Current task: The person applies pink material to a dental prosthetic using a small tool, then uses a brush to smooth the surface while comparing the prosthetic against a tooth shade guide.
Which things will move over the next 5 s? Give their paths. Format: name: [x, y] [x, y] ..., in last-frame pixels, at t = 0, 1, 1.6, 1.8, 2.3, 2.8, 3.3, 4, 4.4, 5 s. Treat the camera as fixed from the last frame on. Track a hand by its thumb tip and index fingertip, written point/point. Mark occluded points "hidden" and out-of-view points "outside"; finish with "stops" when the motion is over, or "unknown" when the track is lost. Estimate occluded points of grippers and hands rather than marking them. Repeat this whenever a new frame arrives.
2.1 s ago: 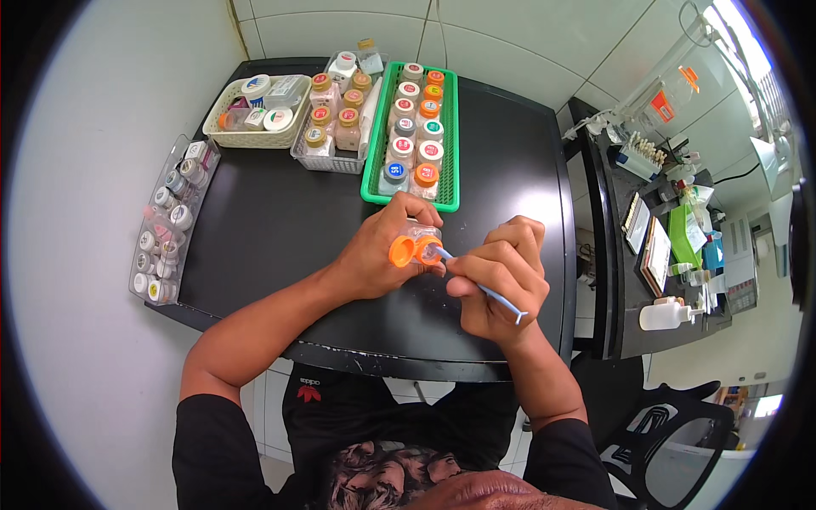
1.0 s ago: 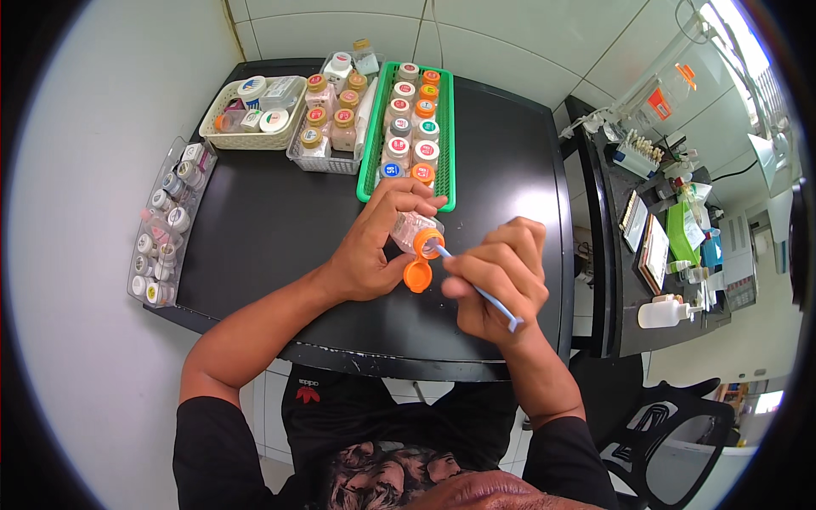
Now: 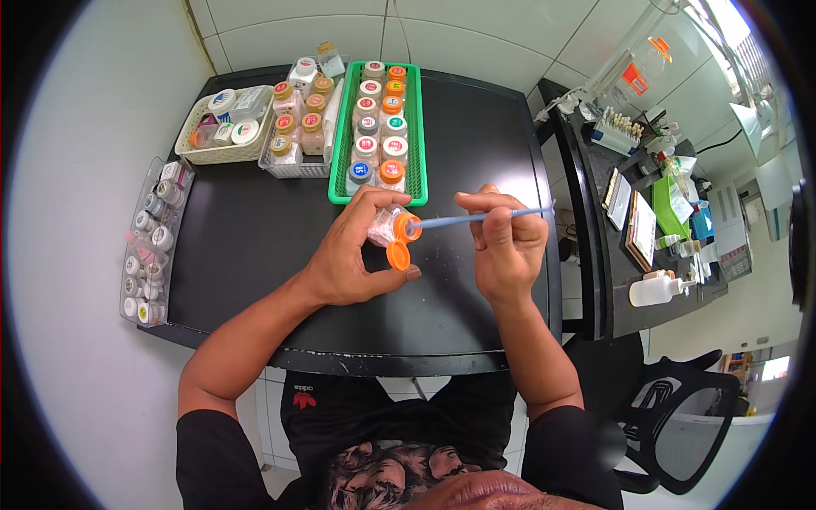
small clear bottle with orange flip cap: [394, 227] [396, 232] [373, 236] [384, 229] [210, 263] [119, 284] [125, 281] [128, 299] stops
blue double-ended sculpting tool: [478, 218] [489, 212] [500, 186] [522, 179] [490, 153] [467, 158] [451, 161] [466, 185] stops
left hand: [407, 268]/[409, 197] [407, 261]/[405, 202] [405, 260]/[390, 211] [419, 238]/[400, 209] [251, 277]/[226, 252] [136, 260]/[120, 260] [139, 261]/[110, 255] [534, 409]/[548, 401] [554, 421]/[562, 415] [551, 425]/[562, 419]
right hand: [482, 207]/[456, 197] [522, 196]/[473, 184] [548, 169]/[511, 150] [560, 165]/[528, 145] [487, 148]/[477, 139] [464, 170]/[455, 161] [442, 187]/[440, 167] [543, 120]/[548, 118] [701, 128]/[699, 124] [671, 134]/[670, 127]

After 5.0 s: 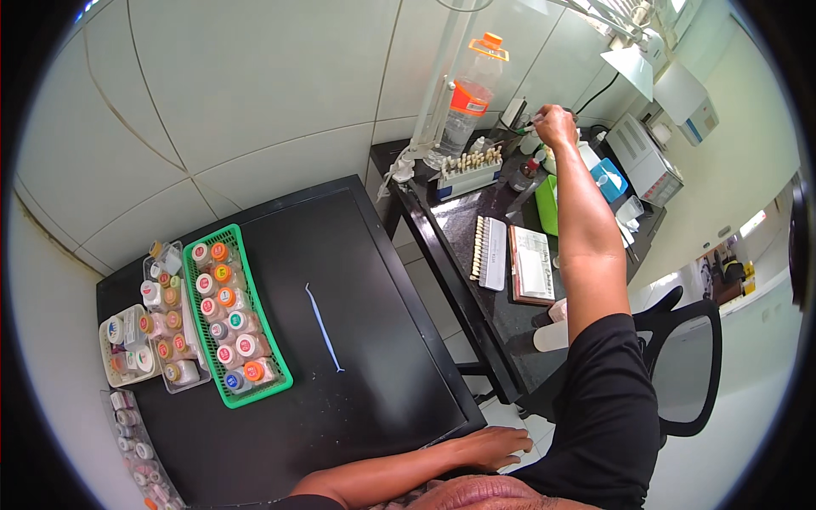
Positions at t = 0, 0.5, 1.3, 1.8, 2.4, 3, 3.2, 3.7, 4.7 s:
red-handled toothbrush: [528, 125] [531, 114] [558, 96] [562, 140] [562, 203] [579, 190] [592, 187] [533, 465] [424, 476]
grey VITA tooth shade guide: [490, 252] [490, 252] [490, 252] [490, 252] [485, 250] [493, 245] [495, 255] [447, 468] [317, 461]
left hand: [516, 458]/[525, 448] [516, 458]/[526, 448] [516, 459]/[526, 448] [515, 459]/[525, 448] [516, 459]/[525, 446] [515, 457]/[524, 445] [516, 452]/[524, 441] [499, 415]/[504, 409] [295, 463]/[295, 448]
right hand: [539, 117]/[536, 109] [551, 94]/[550, 93] [580, 68]/[580, 60] [505, 223]/[502, 189] [495, 288]/[482, 201] [509, 231]/[501, 197] [519, 237]/[512, 212] [500, 445]/[505, 422] [370, 453]/[371, 434]

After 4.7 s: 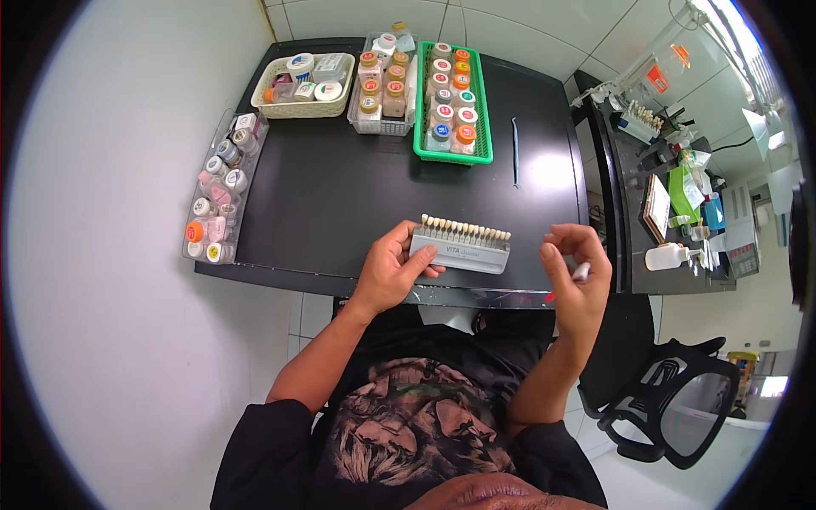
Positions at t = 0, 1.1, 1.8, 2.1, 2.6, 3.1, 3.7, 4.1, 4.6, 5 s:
red-handled toothbrush: [569, 284] [511, 178] [522, 187] [522, 188] [581, 185] [571, 202] [515, 154] [519, 154] [526, 181] [508, 194]
single tooth shade tab: hidden hidden [473, 204] [469, 205] [477, 189] [472, 182] [467, 174] [465, 176] [482, 194] [469, 196]
left hand: [432, 243]/[435, 234] [433, 242]/[433, 234] [437, 243]/[424, 220] [452, 225]/[448, 202] [464, 188]/[467, 182] [458, 178]/[458, 174] [453, 174]/[455, 169] [453, 175]/[454, 170] [473, 199]/[467, 198] [471, 199]/[464, 202]
right hand: [539, 239]/[547, 223] [481, 169]/[483, 163] [492, 197]/[489, 195] [492, 197]/[490, 193] [573, 176]/[578, 153] [561, 191]/[561, 172] [517, 147]/[521, 155] [518, 151]/[524, 158] [533, 178]/[536, 187] [514, 189]/[525, 200]

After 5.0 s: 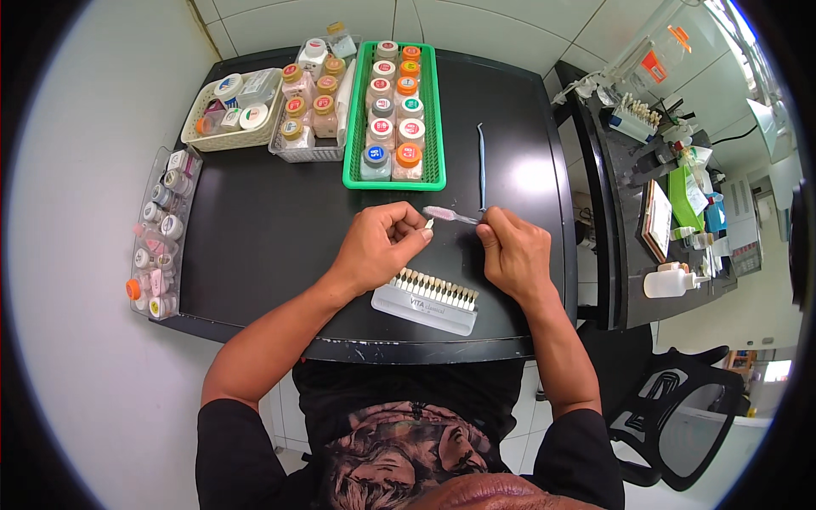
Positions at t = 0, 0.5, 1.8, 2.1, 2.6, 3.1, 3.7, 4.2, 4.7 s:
red-handled toothbrush: [476, 222] [485, 214] [499, 208] [469, 254] [490, 215] [481, 210] [466, 219] [477, 213] [487, 207]
single tooth shade tab: [427, 227] [431, 220] [433, 224] [443, 235] [437, 217] [428, 211] [421, 212] [423, 208] [426, 208]
left hand: [429, 232]/[422, 234] [425, 233]/[420, 237] [421, 222]/[420, 219] [430, 227]/[427, 231] [431, 225]/[433, 226] [421, 213]/[423, 224] stops
right hand: [483, 217]/[497, 228] [488, 216]/[501, 227] [492, 216]/[504, 221] [453, 246]/[460, 225] [477, 217]/[486, 217] [479, 212]/[494, 228] [473, 213]/[489, 229] unknown

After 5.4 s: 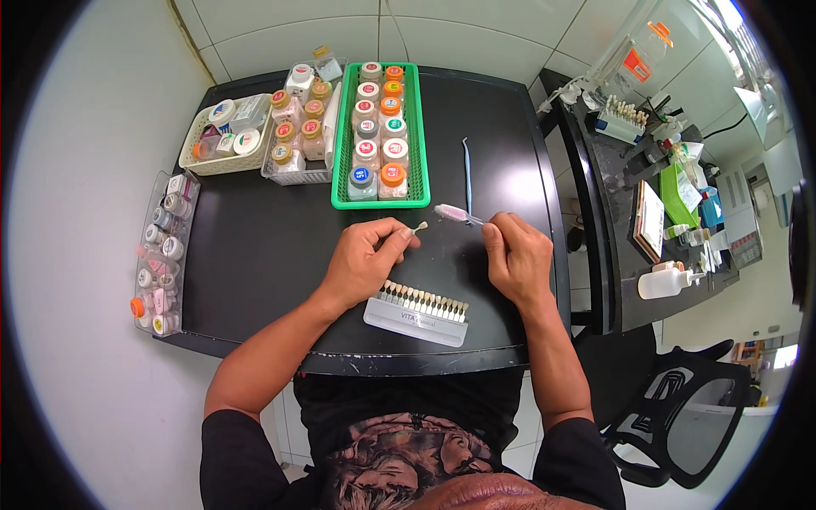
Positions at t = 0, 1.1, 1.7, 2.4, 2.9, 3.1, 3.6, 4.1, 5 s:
red-handled toothbrush: [482, 223] [475, 224] [465, 228] [468, 225] [465, 230] [467, 228] [471, 223] [470, 268] [470, 226]
left hand: [407, 227]/[412, 244] [404, 227]/[407, 249] [411, 231]/[410, 246] [411, 233]/[412, 246] [412, 232]/[412, 245] [412, 232]/[413, 244] [413, 231]/[422, 231] [424, 255]/[434, 249] [416, 239]/[419, 239]
right hand: [481, 220]/[495, 236] [476, 223]/[490, 235] [465, 229]/[480, 243] [463, 226]/[481, 241] [462, 228]/[479, 242] [468, 224]/[483, 240] [472, 222]/[486, 234] [448, 257]/[447, 241] [467, 226]/[485, 243]

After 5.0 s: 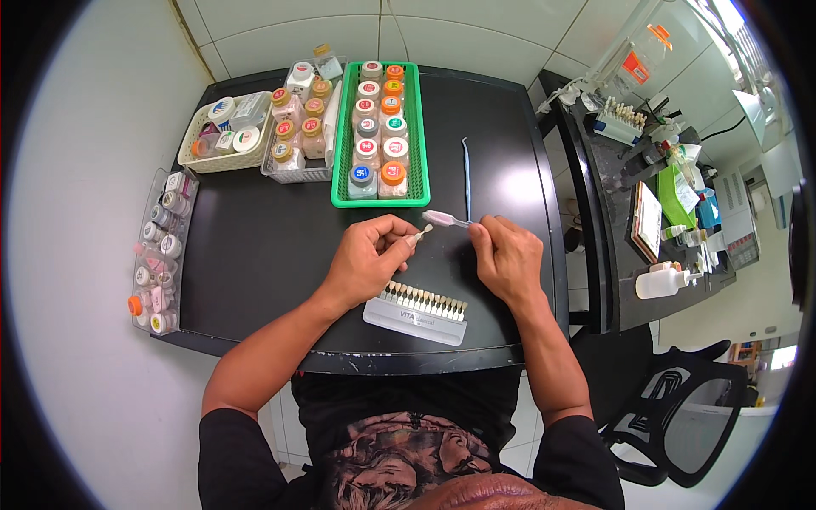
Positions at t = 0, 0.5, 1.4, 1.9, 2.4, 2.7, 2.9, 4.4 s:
red-handled toothbrush: [469, 226] [465, 234] [459, 235] [459, 223] [467, 207] [455, 215] [435, 243] [441, 237]
grey VITA tooth shade guide: [416, 315] [416, 315] [416, 315] [416, 315] [416, 315] [416, 313] [414, 313] [435, 313]
single tooth shade tab: [422, 232] [416, 236] [411, 242] [391, 247] stops
left hand: [415, 238]/[418, 239] [412, 236]/[417, 235] [410, 239]/[415, 239] [380, 244]/[384, 235] [379, 312]/[373, 263] [376, 325]/[367, 272] [376, 325]/[365, 282] [394, 310]/[393, 285]
right hand: [467, 225]/[484, 242] [471, 221]/[487, 242] [462, 229]/[482, 246] [462, 224]/[475, 235] [477, 207]/[474, 229] [465, 223]/[462, 224] [443, 247]/[440, 241] [435, 215]/[450, 224]

